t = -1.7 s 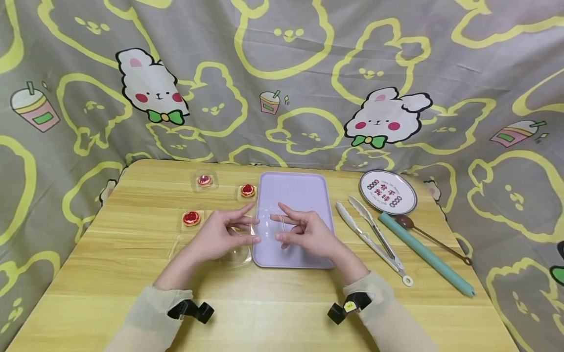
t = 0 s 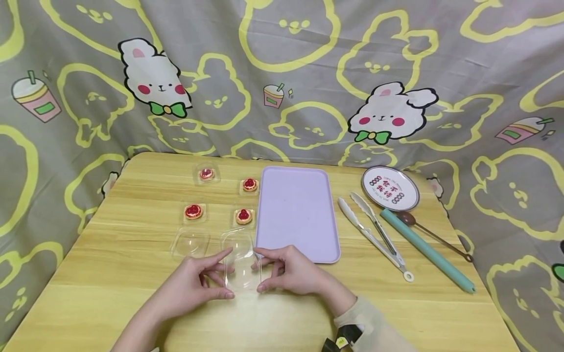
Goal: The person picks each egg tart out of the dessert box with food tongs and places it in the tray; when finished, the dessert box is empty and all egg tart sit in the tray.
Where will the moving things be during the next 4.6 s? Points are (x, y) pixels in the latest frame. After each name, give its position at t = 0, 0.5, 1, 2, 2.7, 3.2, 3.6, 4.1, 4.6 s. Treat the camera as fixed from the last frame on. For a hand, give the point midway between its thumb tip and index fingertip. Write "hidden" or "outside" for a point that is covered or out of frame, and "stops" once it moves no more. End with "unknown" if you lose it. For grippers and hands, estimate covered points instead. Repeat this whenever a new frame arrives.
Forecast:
left hand: (233, 273) (228, 285) (222, 273) (200, 199) (194, 174) (204, 177) (205, 179) (205, 185) (206, 185)
right hand: (255, 271) (249, 281) (254, 275) (253, 206) (220, 175) (214, 173) (212, 177) stops

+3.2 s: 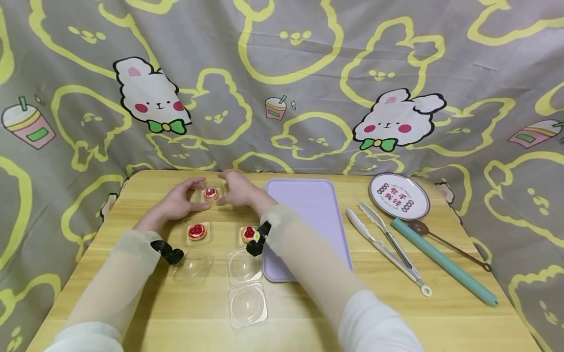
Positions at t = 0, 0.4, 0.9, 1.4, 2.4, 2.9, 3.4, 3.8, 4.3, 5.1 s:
clear plastic dome lid: (210, 193) (209, 195) (210, 196) (208, 194) (215, 197) (236, 205) (263, 222) (274, 234) (281, 236) (282, 235)
left hand: (206, 192) (207, 194) (207, 200) (208, 201) (202, 196) (211, 187) (252, 218) (263, 229) (267, 232) (265, 239)
right hand: (216, 188) (214, 192) (213, 196) (214, 195) (222, 195) (242, 201) (269, 215) (280, 228) (289, 230) (292, 231)

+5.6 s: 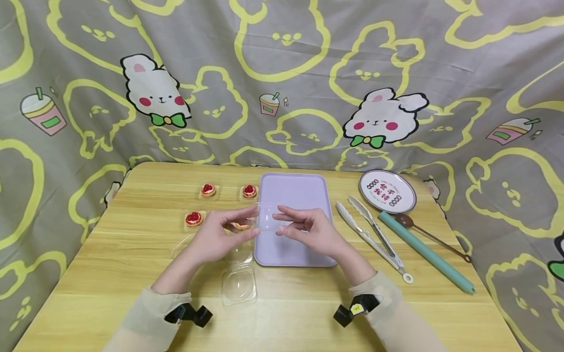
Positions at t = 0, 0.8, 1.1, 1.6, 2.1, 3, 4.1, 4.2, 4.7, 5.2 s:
clear plastic dome lid: (268, 219) (267, 225) (267, 227) (257, 234) (238, 247) (192, 277) (186, 286) stops
left hand: (258, 221) (258, 224) (257, 224) (248, 230) (228, 243) (177, 279) (171, 291) (170, 290) (162, 282) (173, 261)
right hand: (279, 220) (278, 223) (277, 224) (269, 231) (251, 242) (201, 276) (195, 289) (195, 289) (201, 279) (244, 238)

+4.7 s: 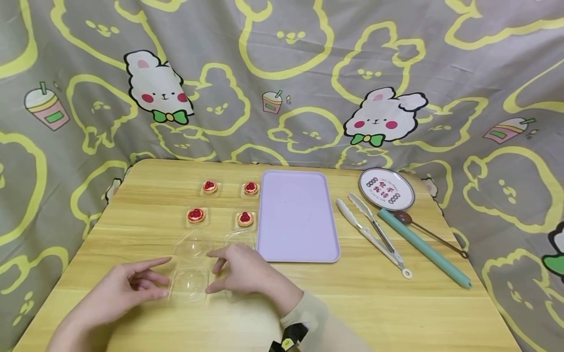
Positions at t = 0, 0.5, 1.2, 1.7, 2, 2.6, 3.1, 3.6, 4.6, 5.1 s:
white and steel food tongs: (374, 232) (374, 232) (374, 232) (374, 232) (374, 232) (375, 230) (374, 231) (376, 228) (368, 213) (346, 205)
left hand: (166, 278) (178, 257) (225, 221) (240, 212) (242, 214) stops
right hand: (205, 275) (248, 234) (348, 214) (372, 230) (374, 230) (375, 230) (375, 230) (372, 228) (364, 211) (340, 205)

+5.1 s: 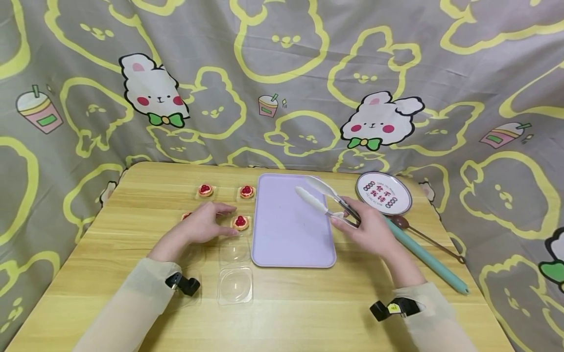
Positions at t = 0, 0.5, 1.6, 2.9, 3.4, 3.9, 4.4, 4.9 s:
white and steel food tongs: (341, 209) (303, 212) (274, 211) (298, 197) (322, 193) (335, 195) stops
egg tart with red topping: (241, 223) (241, 223) (241, 223) (261, 203) (289, 192) (304, 193) stops
right hand: (336, 209) (299, 213) (271, 218) (293, 203) (321, 193) (334, 196) (335, 199) (334, 194)

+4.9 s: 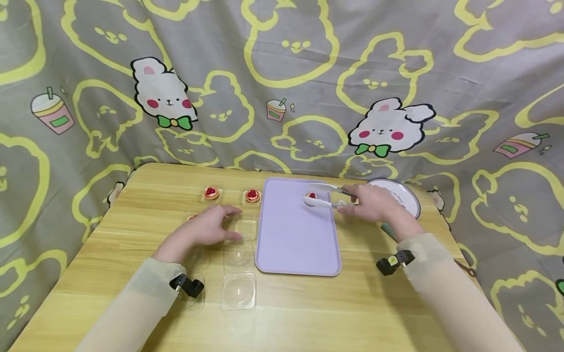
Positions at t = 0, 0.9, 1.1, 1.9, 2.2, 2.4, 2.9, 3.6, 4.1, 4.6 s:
white and steel food tongs: (342, 198) (309, 189) (300, 187) (283, 190) (280, 189) (280, 189) (281, 190) (297, 186) (313, 192) (320, 196)
egg tart with red topping: (252, 196) (252, 196) (252, 196) (252, 196) (252, 196) (252, 194) (251, 193) (266, 186) (282, 191) (288, 197)
left hand: (241, 225) (246, 194) stops
right hand: (341, 200) (306, 188) (296, 187) (278, 191) (280, 195) (279, 196) (277, 194) (294, 186) (310, 192) (315, 198)

